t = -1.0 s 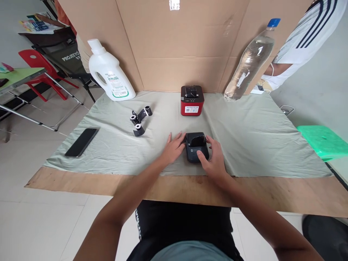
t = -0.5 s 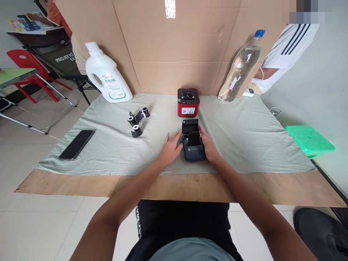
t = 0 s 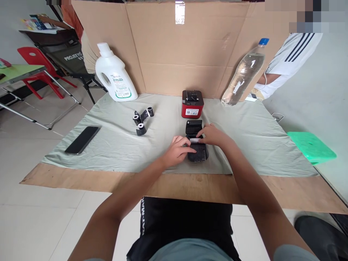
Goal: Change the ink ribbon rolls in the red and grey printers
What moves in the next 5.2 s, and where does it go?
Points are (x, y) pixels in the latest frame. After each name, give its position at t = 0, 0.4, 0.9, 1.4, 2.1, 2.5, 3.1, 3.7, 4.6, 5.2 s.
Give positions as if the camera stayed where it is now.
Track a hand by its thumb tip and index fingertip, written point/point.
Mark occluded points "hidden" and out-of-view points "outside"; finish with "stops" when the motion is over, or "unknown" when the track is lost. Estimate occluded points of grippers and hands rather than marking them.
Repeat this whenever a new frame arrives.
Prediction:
black ink ribbon roll: (195, 141) (197, 136) (183, 133) (181, 130) (169, 124) (157, 115) stops
black ink ribbon roll: (137, 119) (137, 119) (137, 119) (137, 119) (137, 119) (137, 119) (138, 117) (127, 119) (201, 137) (196, 138)
left hand: (186, 148)/(196, 152) (184, 143)/(192, 145) (183, 137)/(181, 130) (180, 135)/(178, 128) (170, 125)/(166, 118) (159, 116)/(157, 111) (134, 119)/(137, 116) (129, 121)/(126, 114) (195, 141)/(193, 124) (196, 151)/(200, 153)
right hand: (199, 141)/(197, 139) (201, 138)/(201, 136) (185, 133)/(185, 134) (182, 132)/(181, 129) (172, 147)/(175, 137) (157, 182)/(151, 170) (157, 180)/(152, 170) (157, 181)/(152, 172) (203, 139)/(200, 136) (201, 138)/(199, 141)

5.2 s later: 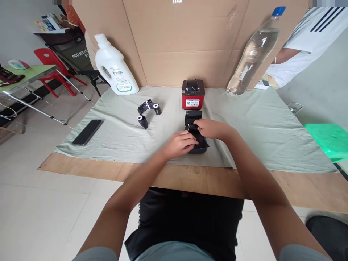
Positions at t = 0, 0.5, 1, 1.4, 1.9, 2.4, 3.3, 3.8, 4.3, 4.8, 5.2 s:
grey portable printer: (198, 142) (198, 141) (197, 141) (197, 139) (196, 139) (196, 141) (214, 110) (219, 105) (224, 106) stops
red printer: (193, 94) (193, 94) (193, 94) (193, 94) (193, 94) (193, 94) (193, 94) (193, 94) (193, 96) (196, 123) (194, 124)
left hand: (194, 143)/(198, 145) (193, 143)/(197, 145) (192, 140)/(195, 143) (191, 141)/(194, 143) (187, 130)/(188, 122) (188, 135)/(195, 139) (180, 136)/(185, 141) (180, 128)/(187, 126) (186, 108)/(188, 91) (178, 143)/(183, 123) (176, 140)/(180, 122)
right hand: (200, 130)/(197, 133) (198, 127)/(195, 127) (197, 130)/(194, 131) (198, 117)/(195, 113) (202, 133)/(201, 126) (202, 133)/(201, 129) (208, 112)/(224, 98) (213, 100)/(225, 91) (191, 102)/(199, 90) (195, 137)/(209, 117) (194, 138)/(207, 119)

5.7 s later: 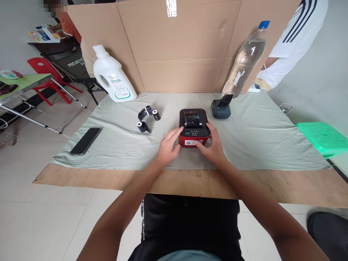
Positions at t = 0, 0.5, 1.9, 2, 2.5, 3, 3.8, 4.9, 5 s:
black ink ribbon roll: hidden hidden (194, 126) (194, 126) (186, 119) (173, 119) (169, 120) (158, 124) (158, 125)
left hand: (175, 144)/(184, 127) (178, 137)/(180, 124) (180, 140)/(190, 131) (179, 140)/(190, 131) (166, 124)/(168, 121) (169, 126)/(166, 119) (171, 128)/(166, 121) (162, 118)/(161, 125) (161, 119)/(162, 125)
right hand: (195, 142)/(205, 123) (198, 139)/(204, 123) (194, 126)/(191, 128) (194, 127)/(191, 129) (187, 123)/(186, 118) (173, 123)/(172, 122) (171, 121)/(172, 113) (191, 111)/(188, 101) (191, 112)/(187, 102)

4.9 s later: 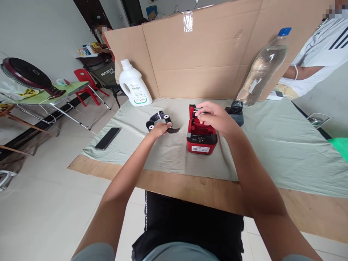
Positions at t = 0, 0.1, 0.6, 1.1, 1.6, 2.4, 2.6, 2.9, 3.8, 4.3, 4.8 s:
red printer: (201, 134) (201, 134) (201, 134) (201, 134) (201, 134) (202, 135) (202, 135) (202, 134) (201, 135) (202, 113) (200, 107)
black ink ribbon roll: (167, 119) (167, 119) (167, 119) (169, 111) (197, 128) (202, 133) (201, 135) (201, 135) hidden hidden hidden
left hand: (172, 123)/(170, 130) (171, 124)/(171, 130) (161, 125)/(161, 122) (172, 115)/(171, 112) (196, 132)/(194, 130) (195, 141)/(200, 137) (195, 141)/(200, 139) (197, 144)/(202, 142) (189, 136)/(189, 126) unknown
right hand: (198, 119)/(196, 109) (198, 120)/(194, 110) (200, 119)/(196, 109) (204, 114)/(201, 107) (199, 131)/(195, 128) (202, 131)/(199, 131) (202, 123)/(202, 129) (213, 104)/(208, 103) (213, 124)/(211, 121) (202, 126)/(209, 114) (216, 115)/(225, 106)

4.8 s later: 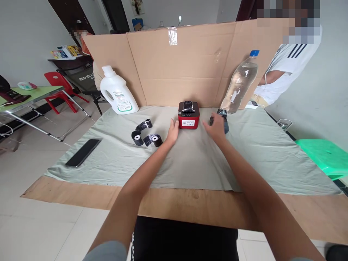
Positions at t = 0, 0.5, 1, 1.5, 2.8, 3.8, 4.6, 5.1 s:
black smartphone: (83, 152) (83, 152) (83, 152) (80, 153) (299, 180) (305, 181) (311, 186) (311, 186)
left hand: (182, 125)/(176, 119) (185, 149)/(185, 141) (105, 145)/(86, 149) (93, 154)/(74, 163) outside/(214, 251) (188, 249)/(196, 242) (154, 138)/(152, 131) (182, 133)/(180, 125)
right hand: (204, 122)/(211, 113) (211, 130)/(227, 121) (213, 127)/(231, 121) (216, 127)/(232, 119) (275, 171)/(303, 169) (287, 175)/(299, 173) (207, 135)/(207, 134) (214, 133)/(226, 126)

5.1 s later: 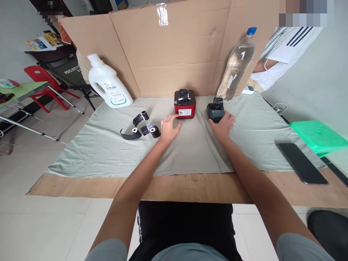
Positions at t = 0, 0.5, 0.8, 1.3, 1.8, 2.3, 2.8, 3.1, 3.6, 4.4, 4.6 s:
red printer: (185, 104) (186, 105) (188, 124) (187, 135) (186, 137) (186, 133) (185, 130) (185, 130) (184, 133) stops
black ink ribbon roll: hidden hidden hidden hidden hidden (187, 132) (187, 132) (188, 132) (188, 132) (180, 123) (169, 130)
left hand: (179, 122)/(178, 115) (181, 102)/(175, 99) (180, 130)/(175, 118) (178, 147)/(178, 137) (173, 147)/(179, 140) (182, 153)/(190, 148) (180, 152)/(187, 143) (180, 153)/(186, 144) (173, 147)/(174, 137) (167, 140)/(164, 131) (163, 141)/(161, 129)
right hand: (212, 120)/(223, 112) (184, 110)/(191, 99) (190, 134)/(197, 117) (190, 149)/(200, 131) (195, 145)/(195, 133) (199, 107)/(196, 106) (190, 121)/(187, 128) (189, 131)/(186, 134) (191, 131)/(187, 131) (182, 127)/(176, 122) (172, 134)/(165, 130)

